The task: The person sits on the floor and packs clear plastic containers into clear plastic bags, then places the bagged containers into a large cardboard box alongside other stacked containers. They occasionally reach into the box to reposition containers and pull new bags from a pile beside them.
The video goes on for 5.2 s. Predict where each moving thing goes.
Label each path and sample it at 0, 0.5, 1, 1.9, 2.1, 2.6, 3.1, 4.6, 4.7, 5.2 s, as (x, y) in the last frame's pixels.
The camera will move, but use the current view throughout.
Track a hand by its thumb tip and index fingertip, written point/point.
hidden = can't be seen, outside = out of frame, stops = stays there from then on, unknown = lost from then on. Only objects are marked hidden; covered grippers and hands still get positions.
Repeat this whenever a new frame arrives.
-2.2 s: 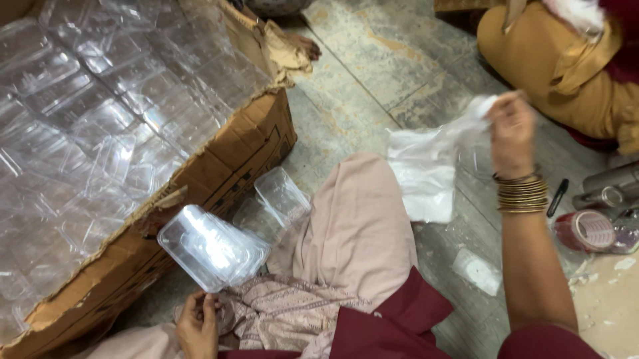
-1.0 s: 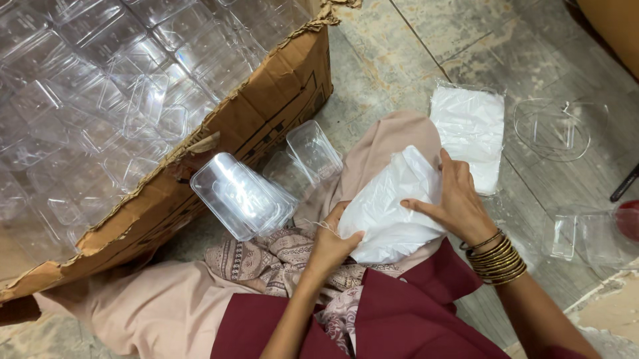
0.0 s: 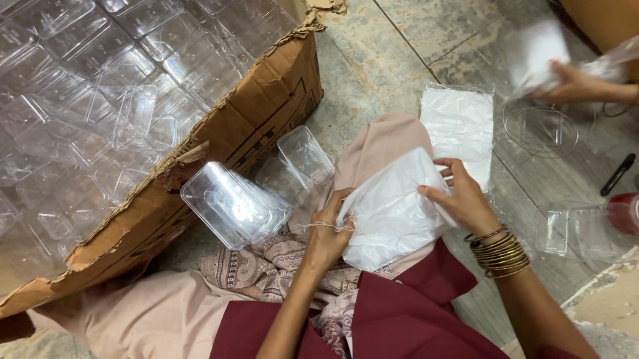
thin whitish plastic bag: (391, 211) (400, 205) (402, 193) (391, 188) (389, 193) (391, 192) hidden outside (200, 354) (245, 307)
left hand: (351, 219)/(353, 190) (202, 343)/(206, 337) (262, 315)/(253, 289) (344, 198)/(344, 200) (354, 205)/(352, 197) (344, 196)/(341, 190) (306, 294)/(290, 298) outside outside (176, 306)/(142, 297)
right hand: (421, 188)/(440, 163) (443, 185)/(434, 172) (441, 174)/(434, 160) (437, 173)/(429, 163) (432, 175)/(424, 165) (433, 186)/(422, 177) (317, 261)/(297, 246) (238, 345)/(254, 332) (232, 325)/(227, 304) (266, 274)/(243, 272)

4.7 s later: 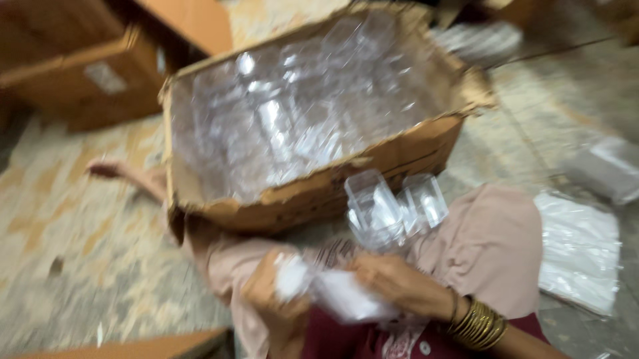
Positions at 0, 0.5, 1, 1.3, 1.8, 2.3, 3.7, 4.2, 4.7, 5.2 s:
thin whitish plastic bag: (334, 291) (366, 282) (343, 250) (360, 253) (380, 272) (381, 264) (380, 268) (381, 264) (388, 268) (395, 272)
left hand: (296, 264)/(290, 253) (331, 249)/(317, 231) (336, 237)/(340, 229) (349, 241)/(355, 234) (348, 237)/(360, 234) (360, 225)/(367, 225) (368, 228)/(365, 233) (368, 228)/(366, 226) (378, 239)/(374, 240) (375, 253)/(378, 232)
right hand: (360, 286)/(347, 278) (381, 272)/(362, 263) (365, 238)/(382, 185) (355, 241)/(371, 194) (362, 236)/(361, 239) (385, 229)/(382, 226) (384, 237)/(385, 233) (395, 227)/(389, 228) (421, 214)/(405, 222) (424, 237)/(425, 225)

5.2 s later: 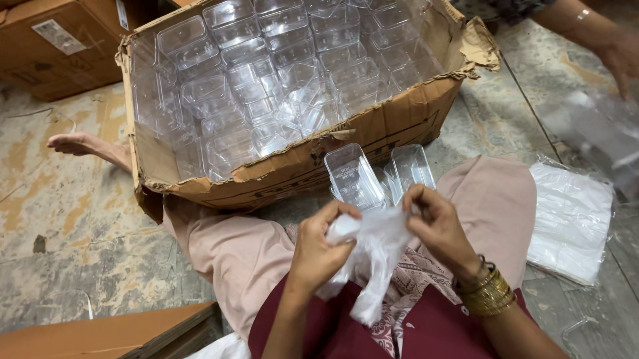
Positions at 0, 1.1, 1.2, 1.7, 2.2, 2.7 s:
thin whitish plastic bag: (371, 254) (341, 210) (329, 212) (333, 230) (330, 209) (351, 248)
clear plastic container: (354, 177) (353, 173) (353, 180) (352, 183) (350, 187) (370, 240)
left hand: (351, 235)/(354, 214) (337, 175)/(323, 168) (334, 178)/(322, 171) (327, 205)/(325, 201) (323, 163)/(323, 174) (343, 196)/(345, 207)
right hand: (404, 217)/(406, 204) (383, 174)/(380, 158) (377, 180)/(373, 167) (384, 189)/(359, 139) (374, 173)/(363, 160) (384, 210)/(371, 210)

